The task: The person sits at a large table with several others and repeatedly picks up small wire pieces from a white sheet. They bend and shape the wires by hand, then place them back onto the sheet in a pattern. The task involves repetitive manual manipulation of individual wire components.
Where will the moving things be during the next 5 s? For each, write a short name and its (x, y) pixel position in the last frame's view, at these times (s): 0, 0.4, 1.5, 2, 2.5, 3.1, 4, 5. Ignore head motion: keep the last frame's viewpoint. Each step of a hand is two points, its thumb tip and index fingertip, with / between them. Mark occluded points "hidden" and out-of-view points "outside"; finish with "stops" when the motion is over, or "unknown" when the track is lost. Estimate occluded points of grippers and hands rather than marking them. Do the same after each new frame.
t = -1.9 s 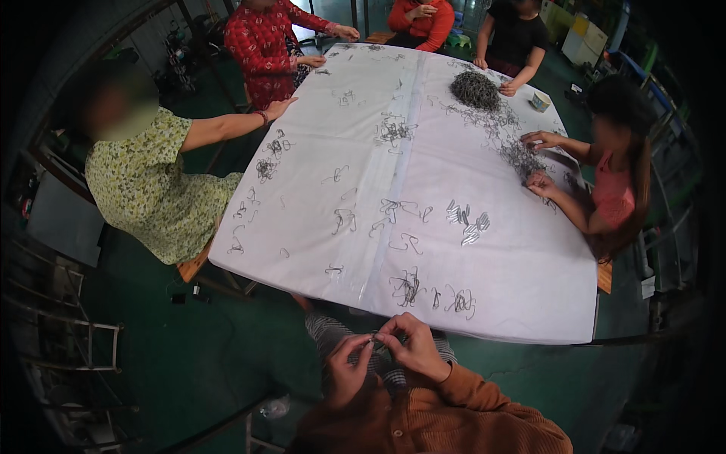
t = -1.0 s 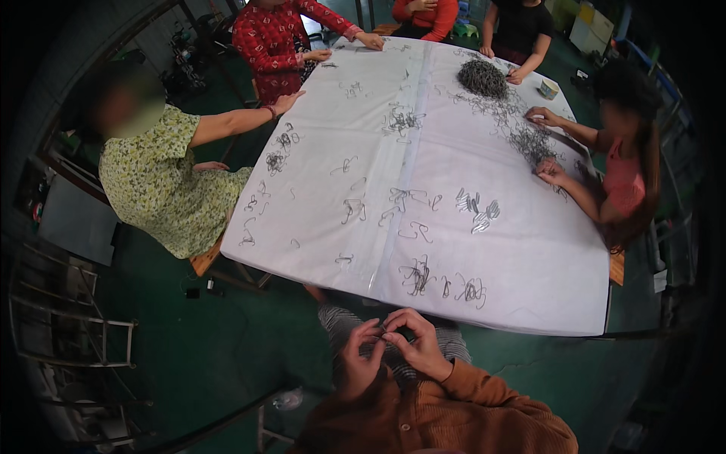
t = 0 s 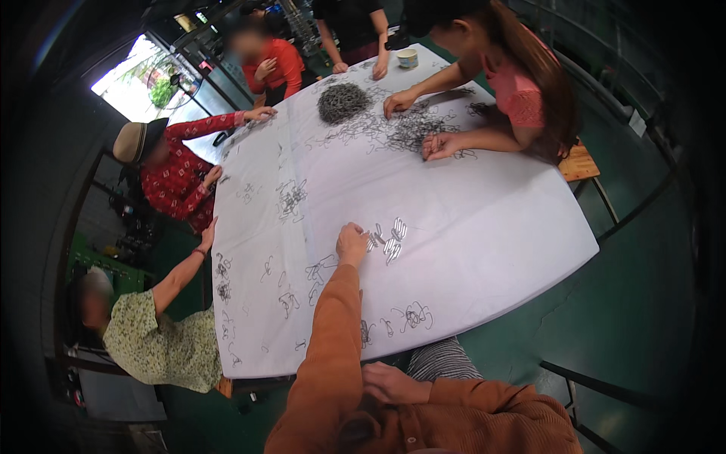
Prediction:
small shiny metal clip: hidden (370, 238) (347, 381) hidden hidden hidden hidden hidden
left hand: (367, 234)/(362, 233) (366, 241)/(364, 237) (347, 384)/(341, 378) (347, 386)/(343, 382) (356, 386)/(353, 382) (354, 387)/(350, 383) (346, 395)/(342, 389) (345, 304)/(348, 298)
right hand: (363, 391)/(363, 384) (367, 390)/(366, 384) (362, 386)/(363, 382) (351, 357)/(348, 352) (309, 288)/(313, 285) (341, 382)/(341, 379) (350, 393)/(350, 389) (358, 397)/(356, 393)

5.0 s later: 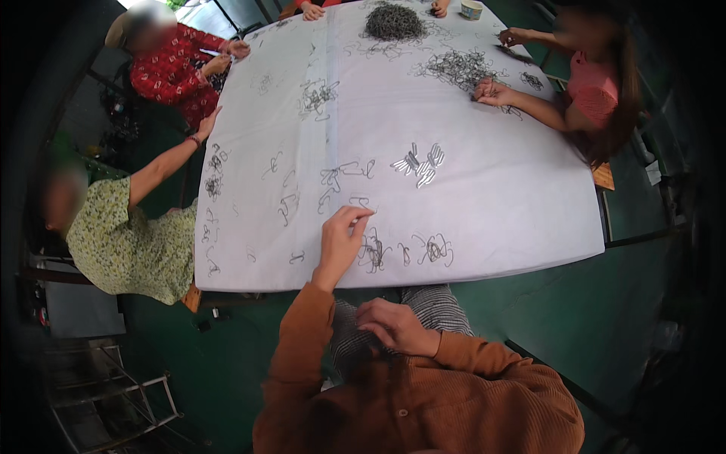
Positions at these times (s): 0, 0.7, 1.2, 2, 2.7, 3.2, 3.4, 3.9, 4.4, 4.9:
chain of wire hooks and metal clips: hidden hidden (361, 318) (352, 320) (318, 329) (294, 322) (289, 315) (297, 305) (307, 306) (317, 311)
small shiny metal clip: hidden (386, 178) (356, 307) hidden hidden hidden hidden hidden hidden hidden
left hand: (365, 218)/(369, 212) (379, 186)/(385, 177) (354, 313)/(351, 303) (344, 321)/(340, 313) (300, 333)/(293, 328) (281, 330)/(274, 326) (277, 326)/(270, 322) (289, 314)/(284, 309) (305, 313)/(302, 308) (311, 318)/(308, 312)
right hand: (364, 328)/(364, 323) (368, 322)/(368, 318) (369, 319)/(368, 315) (358, 322)/(355, 316) (379, 253)/(376, 248) (311, 193)/(307, 193) (301, 193)/(301, 190) (306, 186)/(307, 181) (305, 193)/(304, 187) (306, 194)/(303, 188)

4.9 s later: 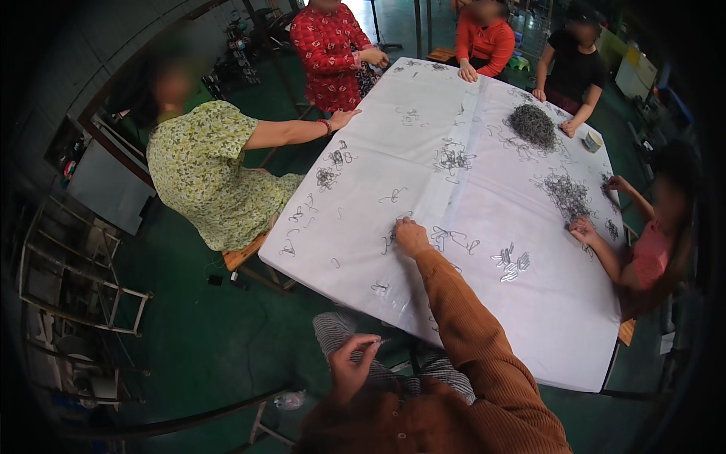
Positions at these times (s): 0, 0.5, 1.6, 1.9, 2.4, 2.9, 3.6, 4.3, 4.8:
chain of wire hooks and metal clips: (383, 342) (385, 345) hidden hidden (372, 346) (367, 368) (348, 359) (345, 351) (338, 335)
bent wire hook: hidden hidden hidden (323, 296) (524, 356) (416, 374) (307, 371) (329, 326) hidden
left hand: (375, 345)/(375, 339) (379, 348)/(379, 341) (393, 354)/(392, 348) (387, 351)/(386, 346) (363, 350)/(362, 344) (354, 371)/(350, 367) (325, 351)/(319, 343) (327, 342)/(324, 331) (339, 341)/(334, 326)
right hand: (401, 233)/(400, 227) (369, 100)/(351, 72) (330, 289)/(332, 292) (326, 296)/(330, 296) (523, 336)/(551, 319) outside/(438, 443) (323, 383)/(318, 366) (336, 336)/(337, 335) (344, 336)/(346, 333)

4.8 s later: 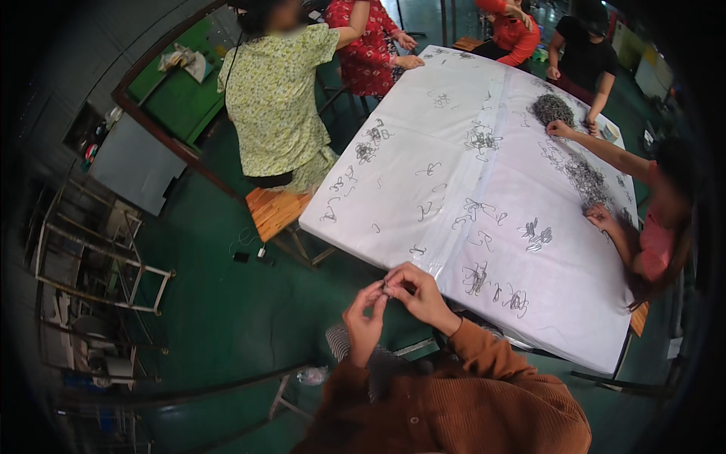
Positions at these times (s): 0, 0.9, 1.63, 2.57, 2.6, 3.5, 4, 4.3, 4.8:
chain of wire hooks and metal clips: (383, 289) hidden hidden hidden hidden (394, 323) (393, 325) (396, 319) (402, 307)
small shiny metal clip: hidden hidden hidden (439, 195) (426, 221) (387, 315) hidden hidden hidden
left hand: (383, 296)/(379, 282) (515, 234)/(516, 231) (514, 236)/(518, 231) (429, 208)/(434, 197) (416, 227)/(420, 216) (386, 319)/(383, 309) (387, 324)/(385, 316) (394, 323)/(392, 317) (396, 322)/(396, 313)
right hand: (389, 290)/(391, 287) (389, 337)/(385, 333) (396, 316)/(397, 311) (399, 314)/(399, 311) (398, 313)/(397, 311) (400, 323)/(401, 320) (396, 322)/(395, 315) (390, 257)/(381, 241) (388, 335)/(373, 320)

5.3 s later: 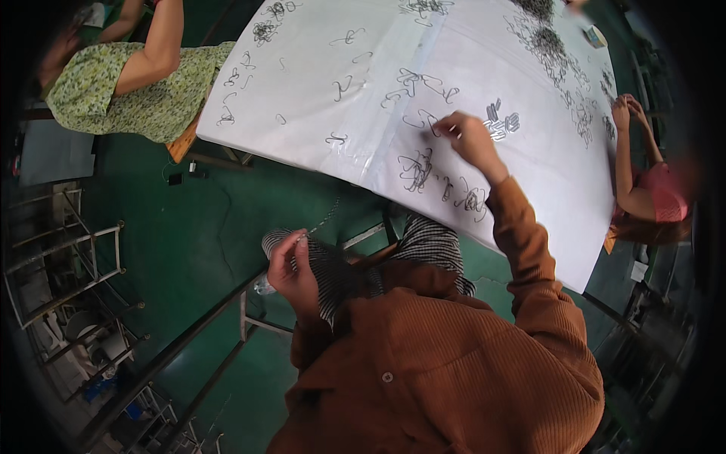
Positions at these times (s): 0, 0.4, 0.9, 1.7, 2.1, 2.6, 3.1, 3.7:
chain of wire hooks and metal clips: (324, 219) (333, 226) hidden hidden (315, 208) (280, 228) (221, 233) (145, 396)
bent wire hook: hidden hidden hidden (399, 1) (357, 49) (263, 204) hidden hidden
left hand: (301, 242)/(298, 235) (297, 241)/(292, 233) (288, 248)/(286, 240) (289, 243)/(286, 235) (290, 215)/(286, 208) (263, 219)/(255, 206) (233, 228)/(223, 218) unknown
right hand: (441, 135)/(431, 127) (440, 83)/(442, 58) (422, 24)/(416, 8) (398, 17)/(400, 15) (362, 50)/(361, 52) (269, 207)/(273, 205) (223, 227)/(221, 224) unknown

